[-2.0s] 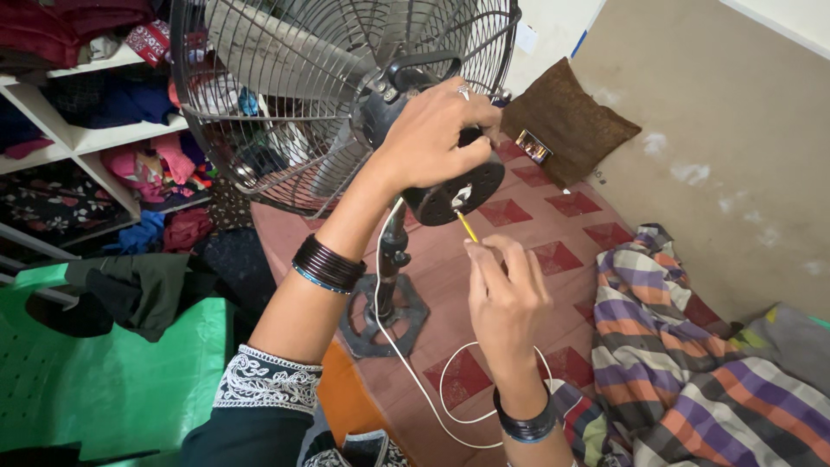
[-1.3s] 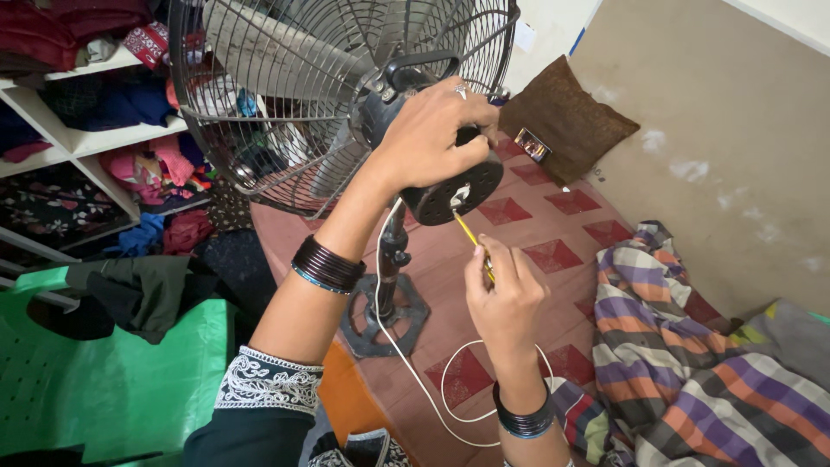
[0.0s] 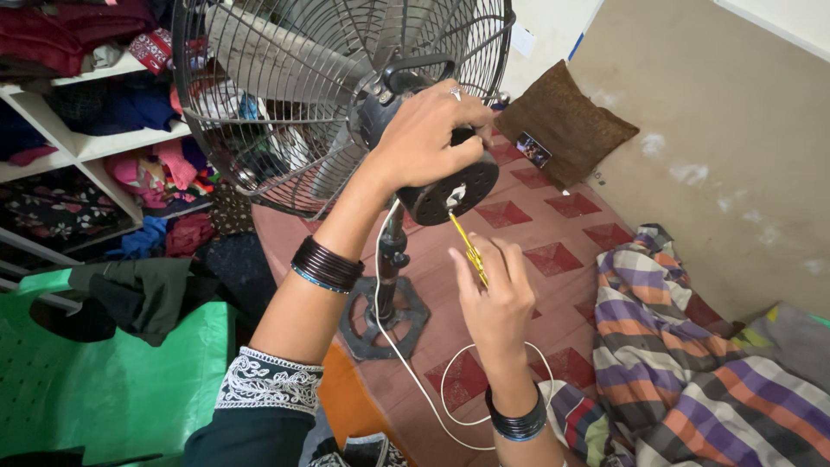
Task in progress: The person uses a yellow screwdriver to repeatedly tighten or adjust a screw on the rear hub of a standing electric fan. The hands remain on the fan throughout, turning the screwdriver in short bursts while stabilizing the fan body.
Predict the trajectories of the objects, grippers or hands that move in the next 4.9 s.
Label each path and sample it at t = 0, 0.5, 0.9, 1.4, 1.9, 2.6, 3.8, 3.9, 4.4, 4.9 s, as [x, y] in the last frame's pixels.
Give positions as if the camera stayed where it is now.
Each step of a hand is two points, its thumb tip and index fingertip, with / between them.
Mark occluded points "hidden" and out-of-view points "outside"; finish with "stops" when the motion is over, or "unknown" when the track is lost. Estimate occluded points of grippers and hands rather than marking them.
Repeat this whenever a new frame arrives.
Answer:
right hand: [460, 252]/[475, 237] [466, 252]/[478, 234] [464, 252]/[468, 239] [463, 254]/[469, 240] [462, 252]/[469, 240] [463, 247]/[471, 236] [474, 258]/[478, 244] [477, 261]/[486, 245] [473, 255]/[480, 241] [475, 249]/[480, 241]

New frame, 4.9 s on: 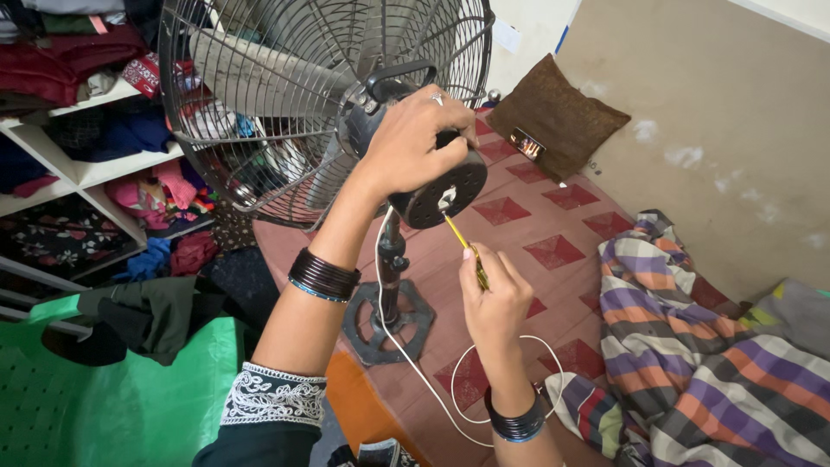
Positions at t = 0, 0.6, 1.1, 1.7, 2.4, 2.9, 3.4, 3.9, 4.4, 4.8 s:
yellow screwdriver: [468, 250] [458, 237] [457, 238] [455, 233] [451, 233] [462, 248] [464, 247] [464, 248] [458, 238] [458, 242]
right hand: [468, 250]/[473, 241] [456, 252]/[467, 236] [453, 247]/[467, 239] [455, 247]/[464, 237] [450, 255]/[455, 240] [452, 252]/[465, 237] [455, 248]/[465, 235] stops

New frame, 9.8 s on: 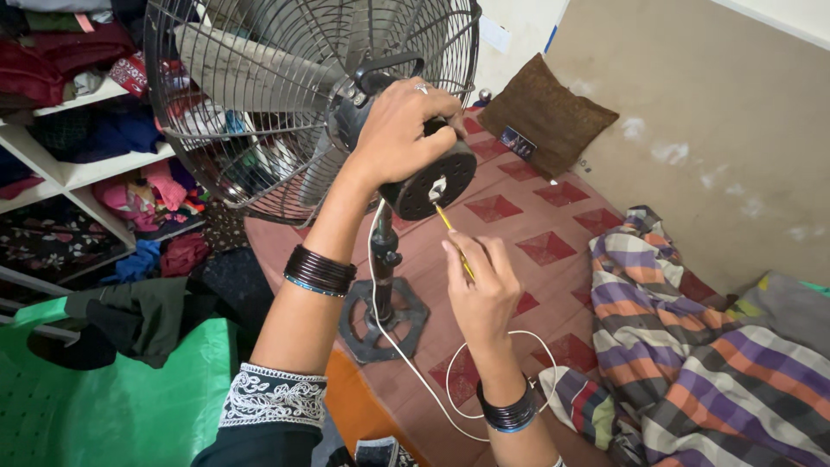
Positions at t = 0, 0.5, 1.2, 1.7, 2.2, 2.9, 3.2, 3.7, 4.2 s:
yellow screwdriver: [455, 241] [457, 241] [456, 241] [460, 225] [435, 216] [456, 234] [448, 237] [452, 242] [441, 229]
right hand: [449, 244]/[456, 233] [446, 245]/[461, 230] [458, 247]/[467, 229] [439, 209]/[450, 204] [438, 213]/[449, 204] [438, 210]/[449, 209] [439, 211]/[447, 210] [450, 213]/[454, 208] [438, 221]/[448, 214]

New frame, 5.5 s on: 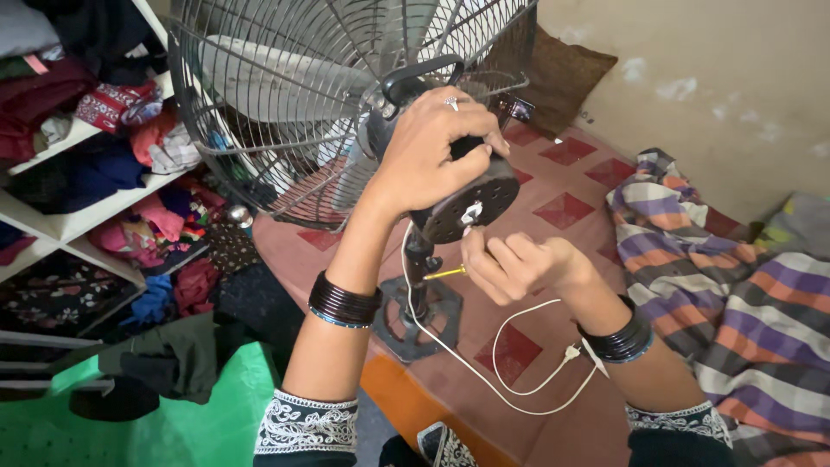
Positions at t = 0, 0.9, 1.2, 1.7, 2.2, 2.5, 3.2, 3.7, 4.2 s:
yellow screwdriver: [450, 272] [452, 256] [444, 264] [471, 270] [471, 252] [464, 248] [459, 250] [453, 258] [478, 259]
right hand: [476, 244]/[481, 228] [464, 232]/[472, 232] stops

